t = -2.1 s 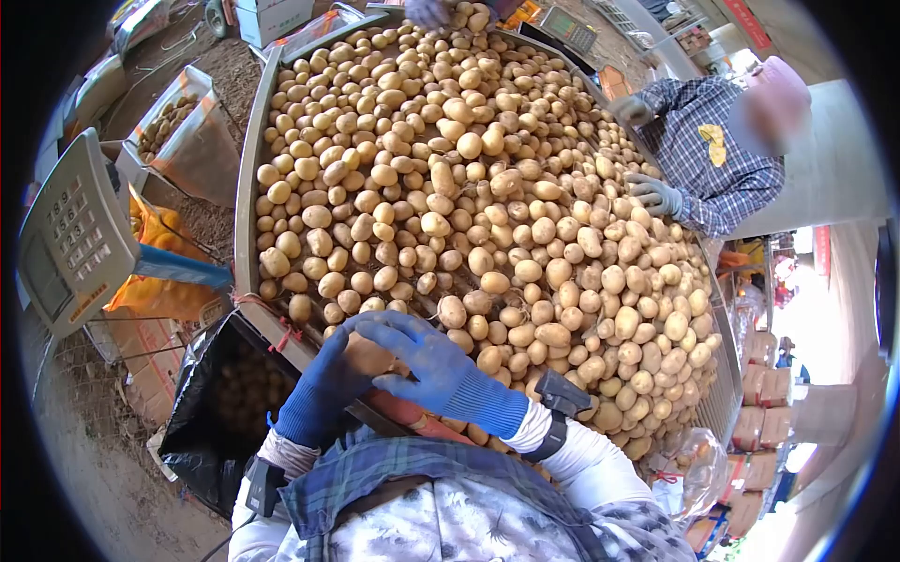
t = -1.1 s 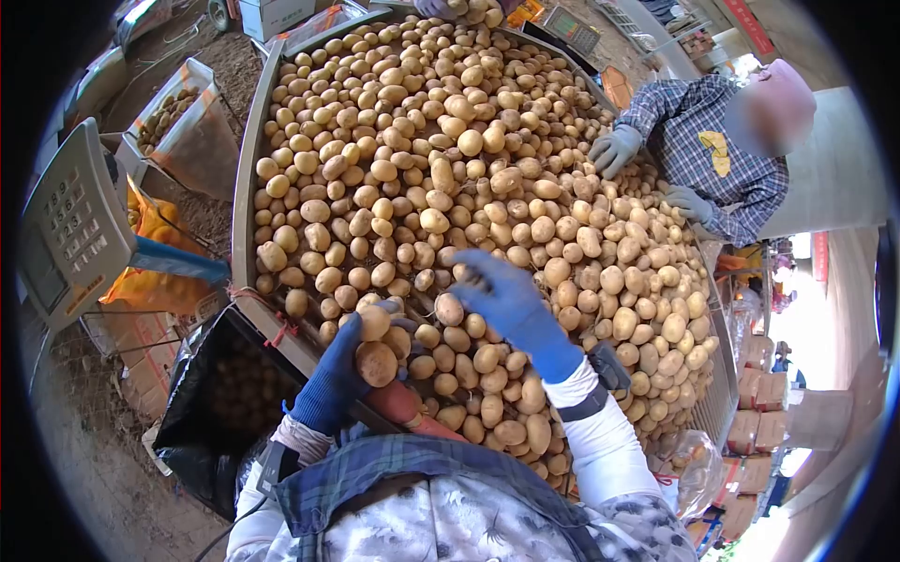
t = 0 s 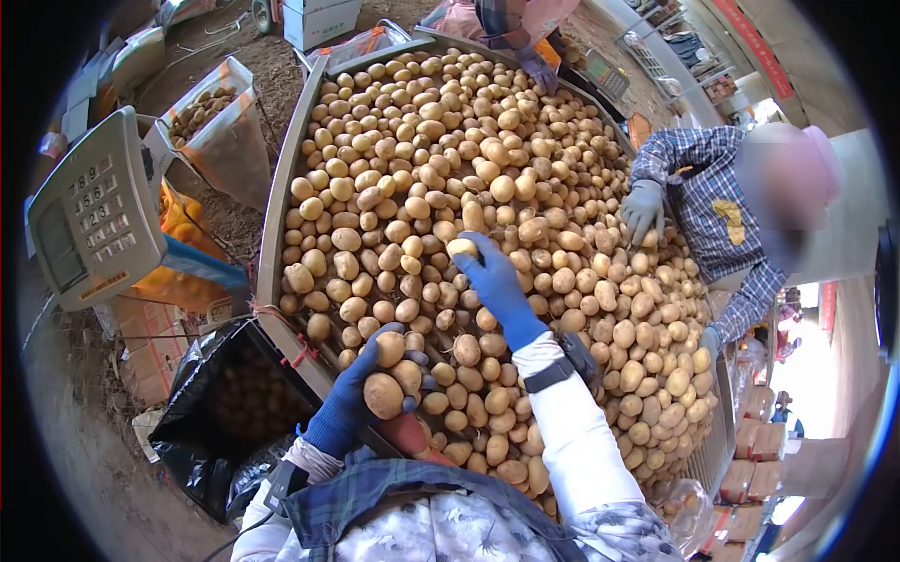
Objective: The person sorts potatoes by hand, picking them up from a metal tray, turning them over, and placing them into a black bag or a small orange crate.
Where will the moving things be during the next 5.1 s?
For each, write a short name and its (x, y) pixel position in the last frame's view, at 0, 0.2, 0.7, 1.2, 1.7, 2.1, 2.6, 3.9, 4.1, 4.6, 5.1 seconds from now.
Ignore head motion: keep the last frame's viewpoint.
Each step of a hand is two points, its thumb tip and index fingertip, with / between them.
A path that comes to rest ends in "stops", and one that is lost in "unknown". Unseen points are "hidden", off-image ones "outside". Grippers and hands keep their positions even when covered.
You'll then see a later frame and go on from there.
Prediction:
handful of three potatoes: (391, 378) (388, 373) (388, 373) (389, 370) (389, 371) (388, 368) (387, 371) outside outside outside outside
round pale potato: (463, 251) (466, 260) (492, 280) hidden hidden hidden hidden hidden hidden hidden hidden
round yellow potato: hidden hidden hidden hidden (524, 190) (502, 186) (461, 185) hidden hidden hidden hidden
left hand: (371, 338)/(403, 328) (367, 333)/(401, 325) (365, 335)/(401, 326) (371, 336)/(403, 327) (367, 332)/(404, 328) (368, 330)/(402, 324) (366, 335)/(400, 326) outside/(281, 555) outside outside outside
right hand: (456, 258)/(461, 240) (482, 252)/(460, 252) (482, 252)/(480, 253) (497, 198)/(502, 174) (548, 181)/(552, 164) (507, 192)/(514, 174) (462, 201)/(468, 183) (308, 441)/(300, 434) (310, 437)/(305, 428) (313, 432)/(313, 425) (317, 422)/(316, 416)

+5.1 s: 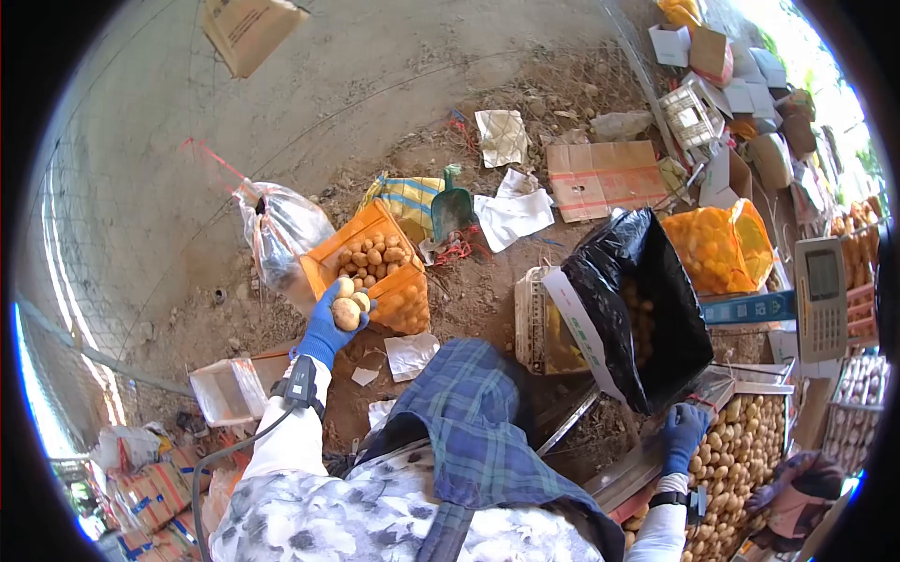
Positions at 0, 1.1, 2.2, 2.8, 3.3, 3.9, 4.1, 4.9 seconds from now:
left hand: (335, 279)/(353, 284) (242, 344)/(258, 341) (609, 349)/(605, 360) (721, 425)/(716, 431) (687, 471)/(710, 482) (738, 477)/(753, 470) (740, 479)/(751, 473) (744, 472)/(741, 478)
right hand: (672, 411)/(675, 411) (648, 434)/(654, 429) (630, 548)/(645, 545) (636, 516)/(675, 508) (691, 489)/(718, 479) (743, 496)/(752, 495) (739, 505)/(743, 506) (727, 492)/(735, 489)

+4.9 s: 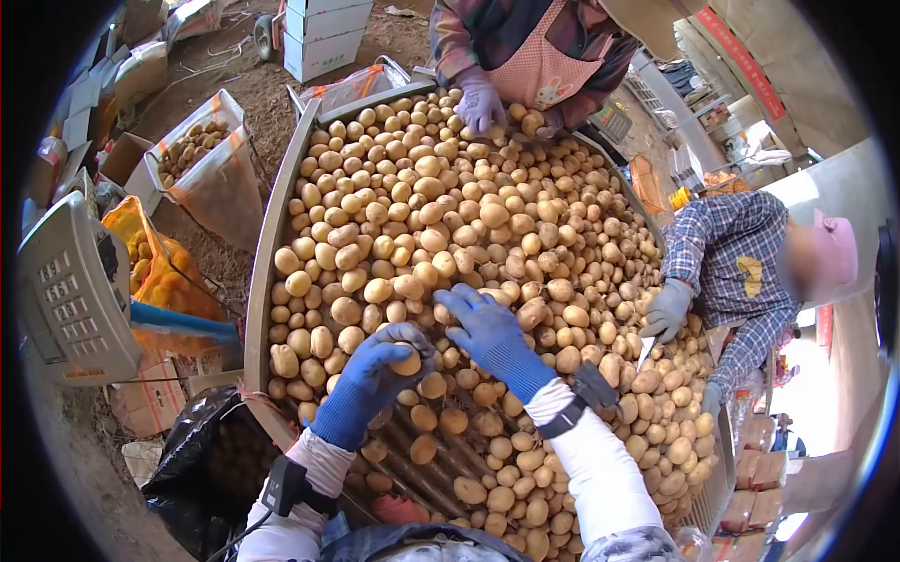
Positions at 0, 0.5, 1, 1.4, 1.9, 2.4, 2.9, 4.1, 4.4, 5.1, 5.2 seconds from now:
large handful of potatoes: (405, 360) (420, 366) (406, 354) (426, 365) (420, 373) (419, 368) (430, 383) (442, 367) (447, 372) (439, 367) (434, 368)
pair of round potatoes: hidden hidden hidden hidden hidden hidden hidden hidden (573, 329) (531, 342) (504, 350)
left hand: (403, 340)/(417, 334) (413, 337)/(441, 323) (390, 319)/(426, 319) (401, 327)/(443, 331) (396, 319)/(432, 355) (390, 311)/(431, 342) (415, 330)/(461, 337) (386, 316)/(463, 315) (389, 336)/(461, 321) (384, 315)/(461, 316) (383, 311)/(458, 314)
right hand: (451, 320)/(451, 292) (451, 331)/(443, 305) (488, 218)/(492, 197) (436, 356)/(443, 321) (506, 345)/(513, 317) (555, 295)/(571, 278) (509, 340)/(515, 303) (500, 380)/(506, 345) (561, 332)/(574, 311) (538, 348)/(526, 313) (510, 356)/(502, 317)

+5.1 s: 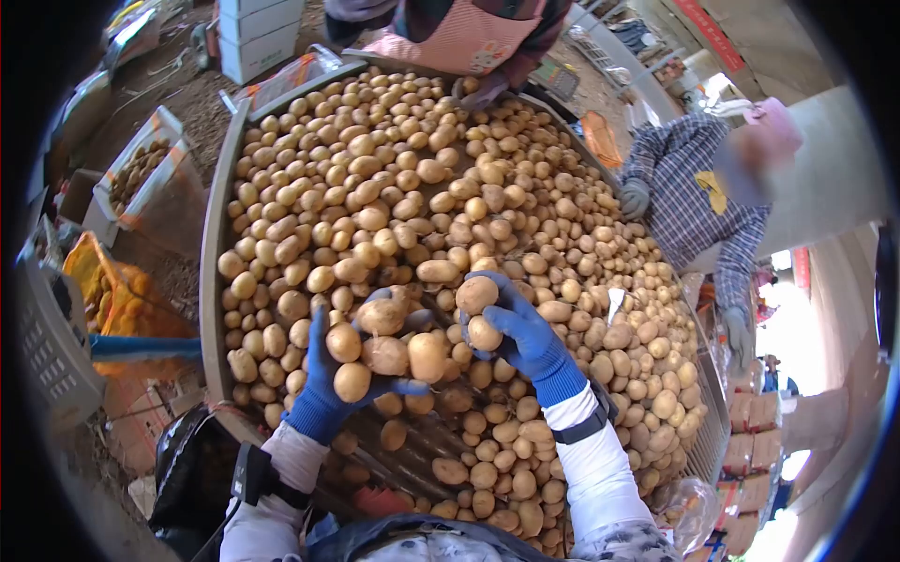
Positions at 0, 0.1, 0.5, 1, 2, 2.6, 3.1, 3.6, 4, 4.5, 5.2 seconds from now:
large handful of potatoes: (381, 348) (378, 350) (329, 439) (233, 534) hidden hidden hidden hidden hidden hidden hidden
pair of round potatoes: (480, 309) (451, 321) (376, 400) (229, 515) hidden hidden hidden hidden hidden hidden hidden
oval tan potato: hidden hidden hidden hidden hidden (503, 323) (411, 423) (406, 438) (413, 450) (416, 505) (268, 542)
elongated lobed potato: hidden hidden hidden hidden (394, 309) (394, 309) (394, 309) (428, 303) (425, 339) (422, 395) (347, 517)
left hand: (316, 303)/(398, 291) (316, 299)/(396, 291) (255, 404)/(330, 384) (196, 528)/(218, 502) (362, 431)/(401, 433) (372, 381)/(417, 376) (405, 394)/(425, 399) (407, 397)/(424, 401) (425, 410)/(443, 417) (426, 475)/(453, 472) (228, 531)/(251, 521)
right hand: (487, 314)/(471, 279) (457, 327)/(444, 287) (377, 419)/(366, 375) (246, 532)/(223, 498) (513, 462)/(504, 444) (499, 333)/(502, 306) (431, 353)/(421, 321) (422, 312)/(423, 282) (434, 271)/(433, 257) (423, 395)/(401, 353) (345, 506)/(319, 484)

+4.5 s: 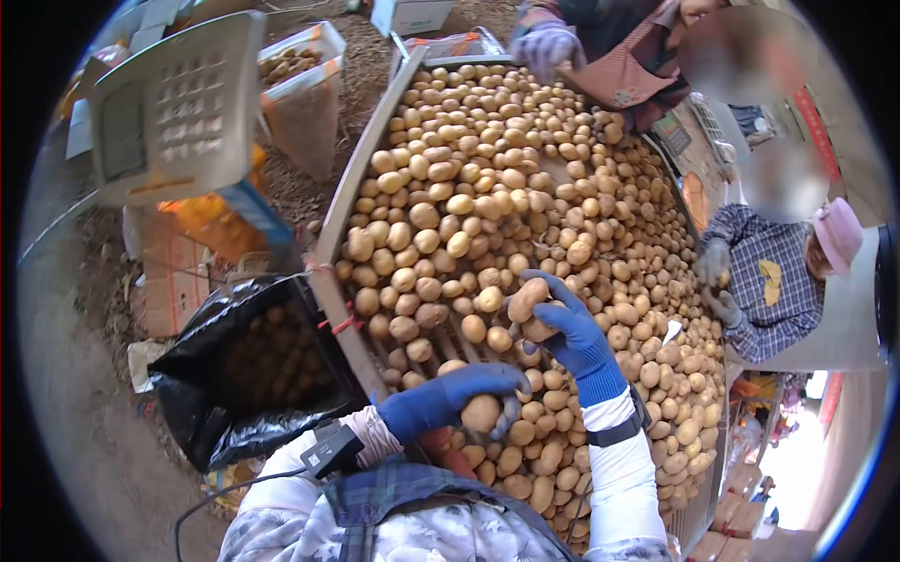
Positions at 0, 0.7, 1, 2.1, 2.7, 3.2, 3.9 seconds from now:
oval tan potato: (481, 413) (299, 412) (284, 386) hidden hidden hidden hidden
elongated lobed potato: (533, 309) (412, 402) (390, 418) (282, 526) hidden hidden hidden
handful of oval potatoes: hidden hidden hidden hidden hidden (460, 398) (473, 383)
left hand: (508, 382)/(527, 392) (260, 386)/(295, 383) (254, 382)/(286, 368) (267, 525)/(265, 514) (228, 524)/(235, 513) (350, 387)/(362, 378) (473, 374)/(484, 364)
right hand: (538, 306)/(524, 274) (425, 385)/(400, 363) (399, 404)/(378, 383) (359, 446)/(348, 432) (355, 451)/(350, 440) (506, 457)/(505, 444) (484, 419)/(489, 393)

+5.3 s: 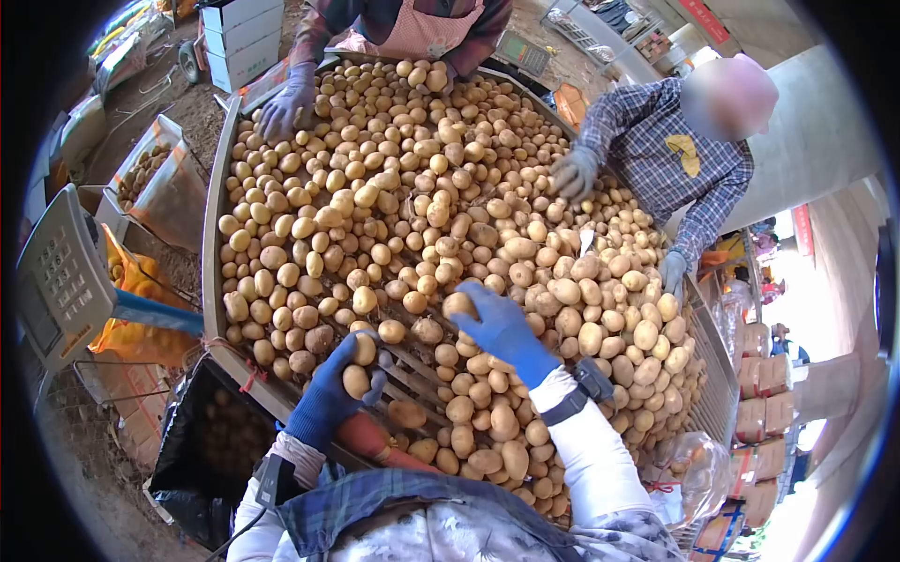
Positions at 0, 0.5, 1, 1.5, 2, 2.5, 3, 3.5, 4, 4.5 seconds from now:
handful of oval potatoes: (359, 365) (353, 364) (358, 369) (366, 375) (361, 366) (356, 361) (353, 362) (357, 353) (363, 363) (327, 437)
smooth tan potato: (458, 306) (459, 335) hidden hidden hidden hidden hidden hidden hidden hidden
plump golden potato: hidden hidden hidden hidden hidden hidden hidden (497, 209) (425, 274) (327, 402)
left hand: (352, 334)/(376, 336) (343, 334)/(369, 337) (348, 336)/(369, 337) (341, 330)/(388, 338) (334, 328)/(382, 338) (325, 324)/(370, 328) (316, 320)/(373, 322) (316, 316)/(366, 326) (331, 325)/(382, 323) (295, 408)/(332, 404)
right hand: (456, 316)/(466, 296) (460, 306)/(447, 310) (520, 244)/(526, 240) (427, 299)/(435, 292) (511, 230)/(505, 224) (497, 243)/(498, 237) (407, 340)/(401, 309) (498, 214)/(499, 199) (431, 272)/(418, 256) (333, 410)/(320, 376)

